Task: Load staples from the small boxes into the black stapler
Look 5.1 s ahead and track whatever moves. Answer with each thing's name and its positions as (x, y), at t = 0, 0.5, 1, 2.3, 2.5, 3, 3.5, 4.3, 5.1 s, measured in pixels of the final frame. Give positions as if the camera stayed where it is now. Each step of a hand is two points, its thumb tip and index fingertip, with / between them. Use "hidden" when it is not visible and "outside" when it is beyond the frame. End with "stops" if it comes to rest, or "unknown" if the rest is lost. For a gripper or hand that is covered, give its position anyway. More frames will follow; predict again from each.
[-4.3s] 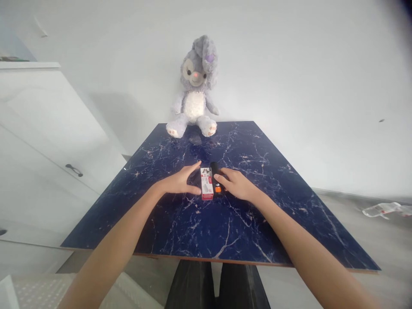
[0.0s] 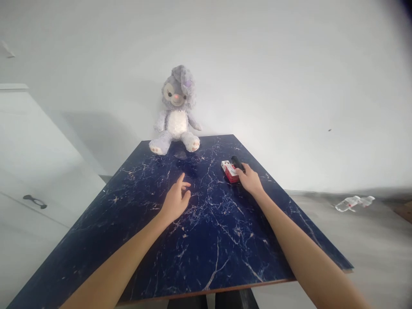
black stapler with orange tip: (238, 166) (193, 180) (158, 181) (148, 187) (146, 183) (147, 185) (147, 186) (152, 181) (152, 181)
red and white staple box: (231, 171) (185, 186) (146, 183) (139, 182) (138, 180) (138, 180) (139, 178) (130, 175) (173, 186)
red and white staple box: (231, 179) (185, 195) hidden hidden hidden hidden hidden (139, 183) (139, 183)
small white box with black picture: (226, 165) (184, 175) (156, 173) hidden hidden hidden hidden (152, 176) hidden
left hand: (190, 190)/(186, 172) (167, 182)/(164, 171) (135, 176)/(127, 169) (134, 175)/(131, 186) (129, 176)/(127, 186) (136, 190)/(127, 198) (134, 181)/(134, 184) (128, 173)/(129, 170) (166, 186)/(170, 176)
right hand: (239, 168)/(240, 163) (190, 184)/(194, 177) (172, 173)/(173, 162) (165, 178)/(161, 176) (161, 180)/(160, 180) (171, 173)/(168, 170) (166, 171)/(164, 178) (183, 162)/(185, 162) (183, 182)/(183, 182)

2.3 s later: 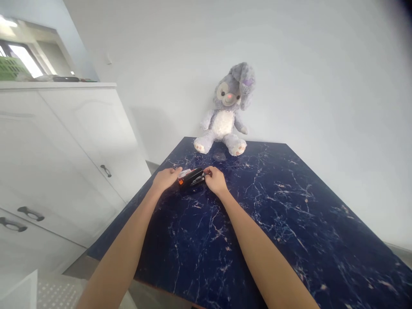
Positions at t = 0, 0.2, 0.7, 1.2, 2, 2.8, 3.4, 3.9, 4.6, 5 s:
red and white staple box: (184, 173) (184, 172) (184, 172) (185, 170) (179, 165) (222, 187) (214, 185) (217, 185) (220, 189) (226, 187)
left hand: (181, 166)/(176, 175) (178, 166)/(173, 174) (182, 181)/(173, 186) (181, 171)/(179, 174) (178, 163)/(178, 160) (215, 185)/(218, 175) (208, 183)/(205, 179) (210, 185)/(204, 183) (212, 186)/(209, 185) (218, 190)/(216, 183)
right hand: (208, 175)/(203, 172) (204, 176)/(202, 176) (215, 172)/(212, 168) (211, 169)/(207, 175) (231, 164)/(231, 164) (234, 186)/(231, 185) (235, 186)/(232, 184) (233, 188)/(233, 187) (230, 190)/(231, 182) (238, 183)/(232, 182)

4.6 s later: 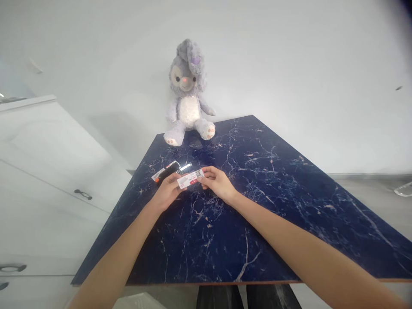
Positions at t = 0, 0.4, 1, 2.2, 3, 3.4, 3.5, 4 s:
red and white staple box: (189, 179) (194, 176) (195, 177) (139, 174) (147, 176) (149, 175) (152, 173) (131, 189)
left hand: (183, 179)/(181, 178) (188, 180)/(187, 174) (190, 183)/(188, 177) (136, 173)/(139, 175) (155, 173)/(158, 173) (150, 171)/(155, 173) (152, 171)/(157, 171) (160, 170)/(162, 162)
right hand: (198, 177)/(201, 169) (205, 168)/(201, 168) (205, 170)/(202, 171) (195, 190)/(190, 190) (194, 194)/(188, 195) (193, 194)/(188, 196) (193, 195)/(188, 196) (194, 171)/(201, 152)

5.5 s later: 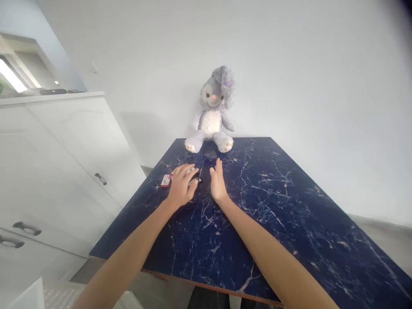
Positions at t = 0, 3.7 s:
left hand: (195, 181)/(198, 170) (223, 179)/(217, 175)

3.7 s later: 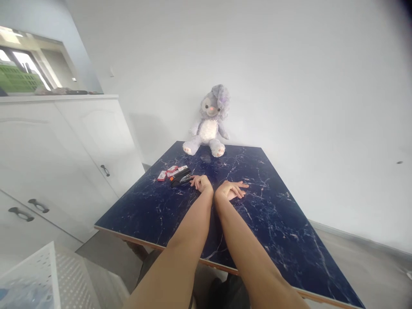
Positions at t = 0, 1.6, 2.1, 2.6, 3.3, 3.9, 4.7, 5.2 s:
black stapler with orange tip: (181, 178) (181, 178) (181, 178) (181, 178) (181, 178) (205, 202) (206, 203) (212, 193)
red and white staple box: (162, 176) (162, 176) (162, 176) (162, 176) (186, 180) (210, 183) hidden hidden
red and white staple box: (180, 171) (180, 171) (180, 171) (180, 171) (180, 171) (211, 189) (213, 188) hidden
small white box with black picture: (172, 170) (172, 170) (172, 170) (172, 170) (190, 172) (209, 173) (220, 182) (220, 180)

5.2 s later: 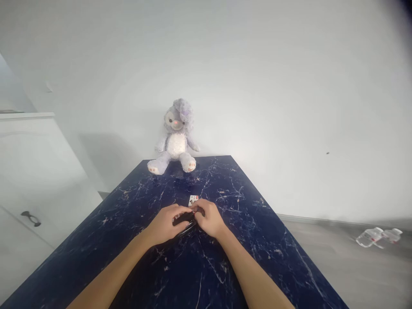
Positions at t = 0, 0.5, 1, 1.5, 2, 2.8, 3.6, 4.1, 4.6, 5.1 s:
red and white staple box: hidden hidden hidden hidden hidden (185, 210) (176, 202) (174, 203) (170, 198) (182, 204)
left hand: (187, 221)/(192, 211) (183, 212)/(190, 203) (181, 214)/(189, 200) (179, 212)/(186, 197) (181, 212)/(188, 199) (177, 208)/(183, 211) (170, 201)/(171, 198) (171, 215)/(169, 198) (165, 196)/(162, 192) (173, 203)/(174, 199)
right hand: (200, 213)/(192, 211) (199, 222)/(190, 211) (198, 224)/(199, 221) (194, 226)/(197, 223) (194, 229)/(197, 226) (202, 218)/(192, 210) (208, 205)/(205, 202) (207, 206)/(204, 206) (198, 205)/(197, 198) (187, 215)/(188, 200)

